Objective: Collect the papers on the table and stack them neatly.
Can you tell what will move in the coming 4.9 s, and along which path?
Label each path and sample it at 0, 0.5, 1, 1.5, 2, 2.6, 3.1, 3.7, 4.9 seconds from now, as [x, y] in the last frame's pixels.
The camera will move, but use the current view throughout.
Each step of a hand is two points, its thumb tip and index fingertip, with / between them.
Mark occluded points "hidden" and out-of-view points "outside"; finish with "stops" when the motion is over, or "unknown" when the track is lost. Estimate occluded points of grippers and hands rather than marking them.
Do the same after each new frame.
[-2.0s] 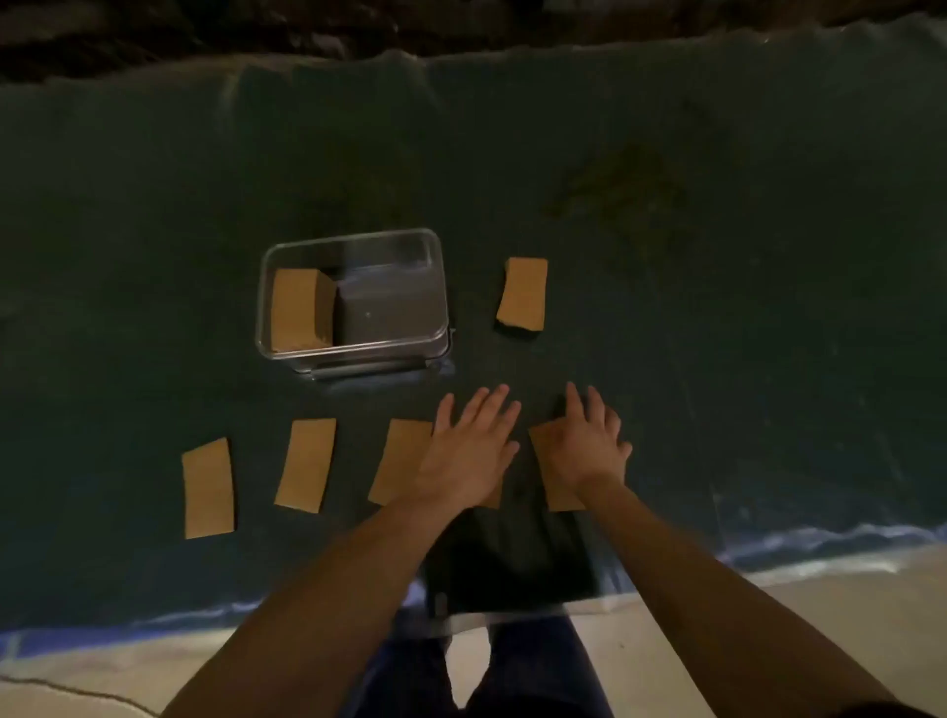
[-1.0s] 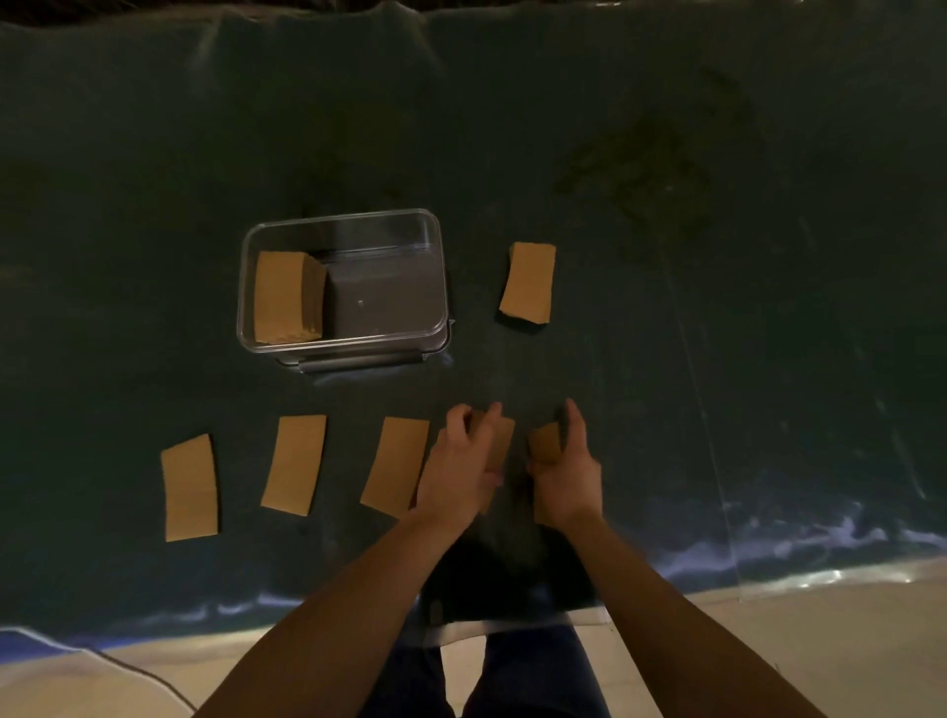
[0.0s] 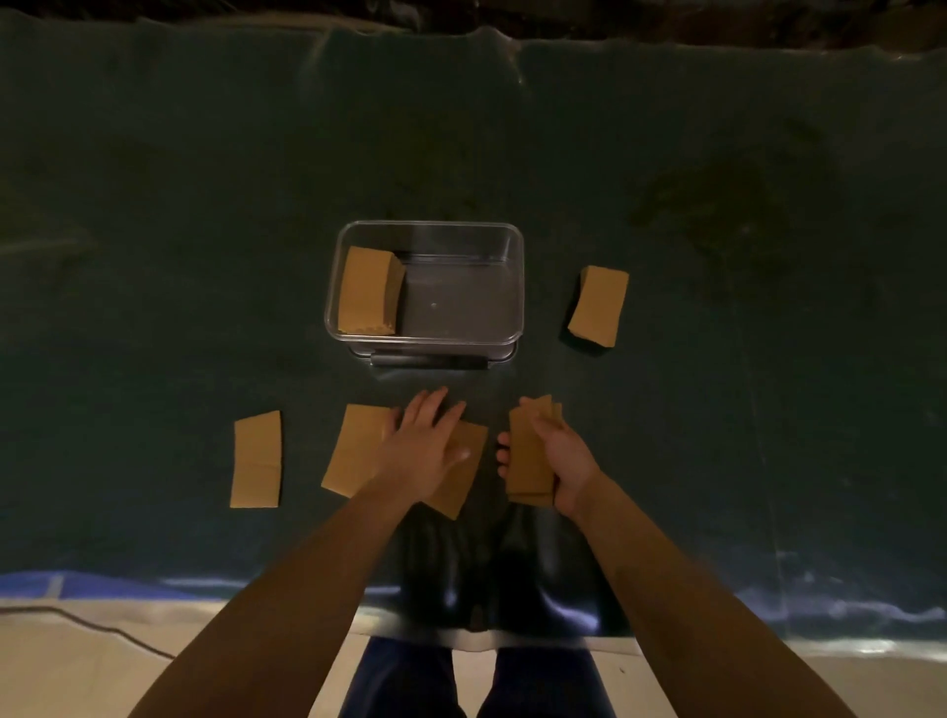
brown cardboard sleeve: [534, 456] [534, 464] [520, 456] [493, 461] [444, 448] [376, 444] [357, 442] [357, 444] hidden
brown cardboard sleeve: [530, 447] [522, 446] [508, 440] [480, 444] hidden hidden hidden hidden hidden
brown cardboard sleeve: [454, 468] [453, 470] [407, 461] [369, 454] [390, 436] [371, 440] [352, 440] [352, 441] hidden
left hand: [467, 445]/[461, 398] [457, 478]/[459, 409] [410, 452]/[423, 416] [365, 447]/[365, 407] [382, 416]/[392, 393] [358, 434]/[368, 379] [280, 480]/[262, 420] [265, 459]/[257, 421] [417, 453]/[440, 309]
right hand: [530, 413]/[517, 406] [519, 422]/[511, 429] [511, 406]/[508, 415] [481, 413]/[480, 422] [434, 396]/[416, 393] [349, 412]/[345, 419] [339, 415]/[334, 395] [340, 416]/[337, 398] [377, 346]/[388, 321]

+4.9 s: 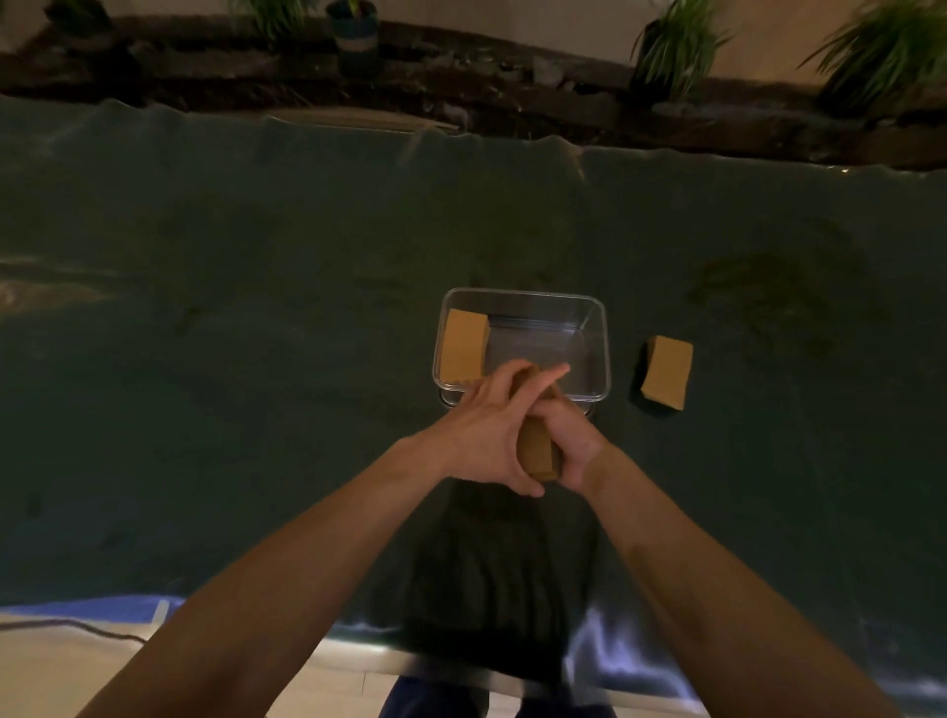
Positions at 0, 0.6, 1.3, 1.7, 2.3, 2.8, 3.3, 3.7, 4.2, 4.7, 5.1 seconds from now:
stack of brown cardboard sleeves: [667, 372] [667, 372] [667, 372] [667, 372] [667, 372] [667, 372] [665, 376] [667, 380] [666, 380] [656, 416] [622, 465]
left hand: [537, 492]/[568, 365] [566, 478]/[593, 352] [701, 364]/[684, 358] [701, 370]/[685, 368] [652, 394]/[637, 385] [658, 363]/[642, 363] [668, 369]/[642, 365] [680, 369]/[644, 365] [675, 400]/[654, 364] [658, 424]/[637, 395] [635, 500]/[613, 448]
right hand: [504, 395]/[502, 374] [531, 415]/[529, 387] [701, 372]/[707, 350] [704, 377]/[705, 363] [693, 401]/[691, 394] [680, 362]/[684, 366] [673, 366]/[665, 371] [669, 349]/[664, 369] [658, 389]/[672, 370] [650, 414]/[660, 388] [606, 477]/[618, 447]

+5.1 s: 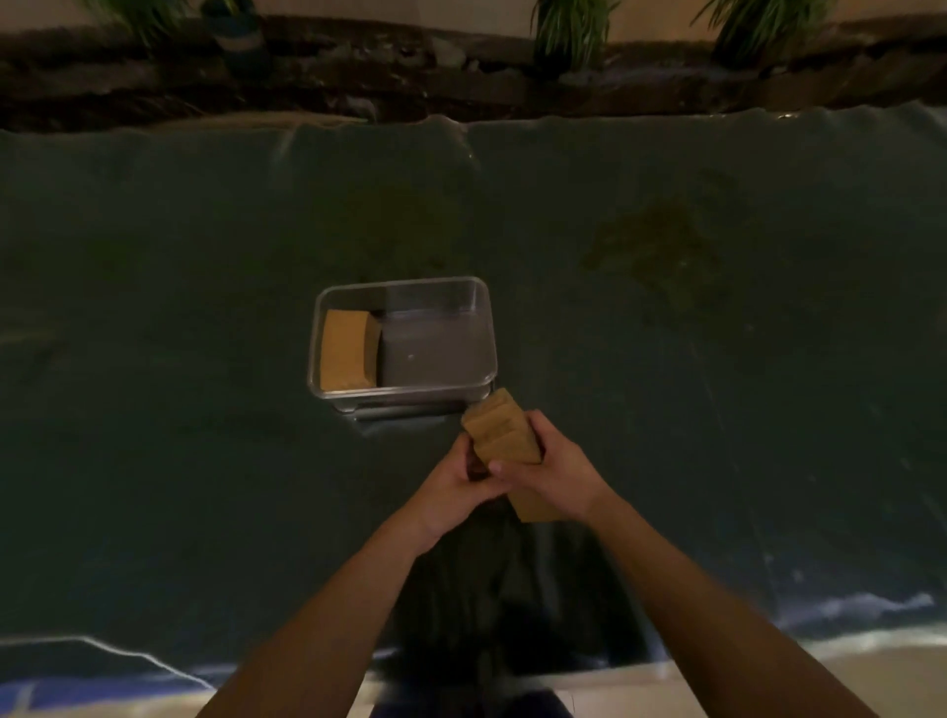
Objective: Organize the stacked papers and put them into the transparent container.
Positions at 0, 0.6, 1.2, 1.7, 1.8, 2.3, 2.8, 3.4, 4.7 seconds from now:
stack of brown cardboard sleeves: [511, 449] [379, 498] [373, 516] [369, 535] [369, 533] [367, 532] [359, 523] [335, 539] [341, 547]
left hand: [519, 484]/[502, 432] [371, 524]/[365, 478] [359, 552]/[366, 490] [394, 538]/[377, 469] [391, 536]/[372, 468] [399, 530]/[378, 462] [376, 518]/[373, 492] [310, 520]/[309, 519] [343, 571]/[326, 508]
right hand: [490, 465]/[504, 431] [371, 531]/[381, 481] [349, 549]/[373, 496] [377, 518]/[376, 488] [377, 516]/[375, 489] [364, 518]/[366, 483] [353, 530]/[366, 502] [346, 558]/[346, 510] [349, 564]/[364, 521]

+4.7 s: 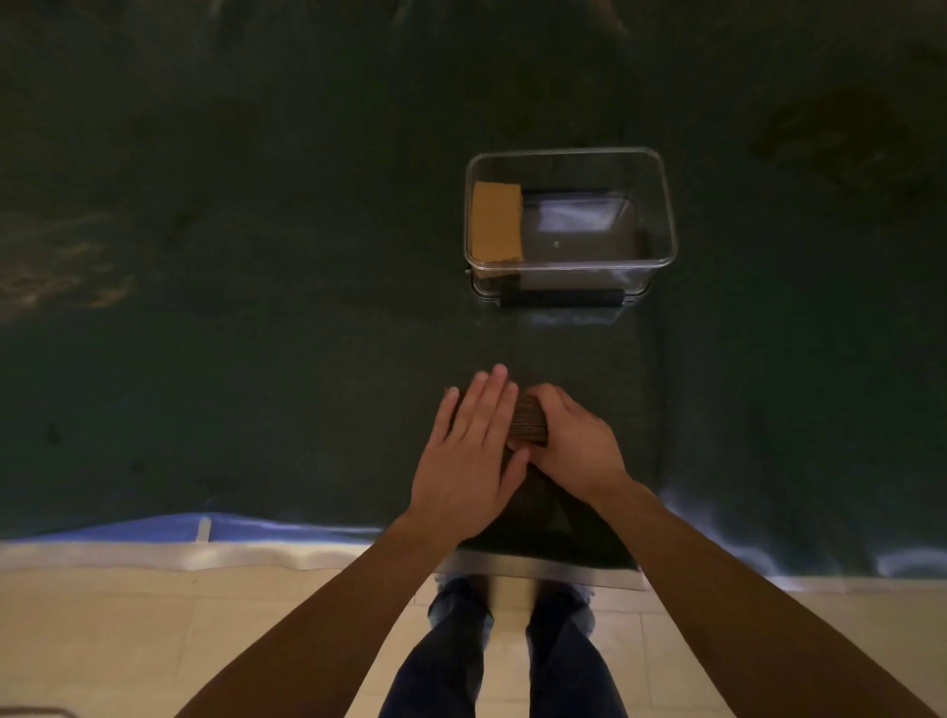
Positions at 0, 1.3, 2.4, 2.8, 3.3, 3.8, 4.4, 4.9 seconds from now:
stack of brown cardboard sleeves: [511, 417] [495, 416] [501, 414] [499, 405] [496, 414] [492, 418] [487, 378] [518, 258]
left hand: [515, 440]/[495, 378] [448, 388]/[445, 370] [471, 440]/[467, 400] [470, 431]/[459, 390] [468, 443]/[460, 394] [464, 442]/[452, 398] [453, 381]/[451, 360] [514, 258]/[491, 232]
right hand: [511, 439]/[523, 399] [512, 443]/[521, 397] [515, 442]/[536, 389] [516, 431]/[534, 381] [512, 442]/[531, 394] [506, 447]/[523, 408] [491, 391]/[504, 361] [515, 278]/[522, 301]

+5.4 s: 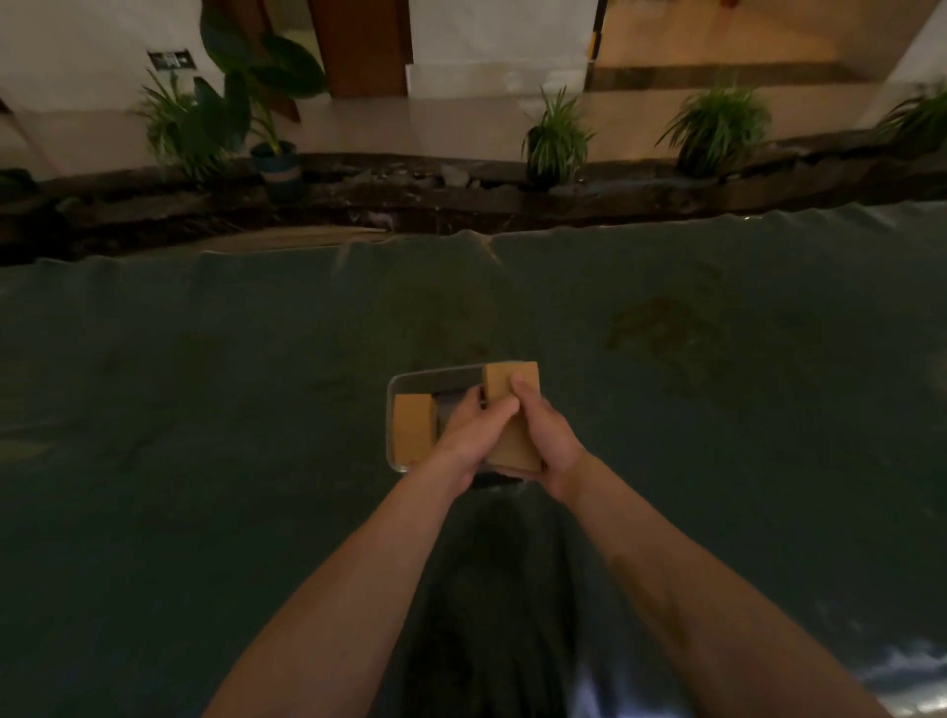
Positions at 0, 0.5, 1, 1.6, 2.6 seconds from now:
stack of brown cardboard sleeves: [512, 416] [502, 384] [477, 420] [507, 423] [514, 423]
left hand: [519, 391]/[507, 382] [511, 363]/[493, 366] [481, 403]/[468, 407] [509, 410]/[479, 416] [512, 415]/[498, 420]
right hand: [517, 373]/[505, 393] [529, 341]/[514, 360] [521, 414]/[531, 389] [531, 378]/[523, 396] [531, 375]/[525, 403]

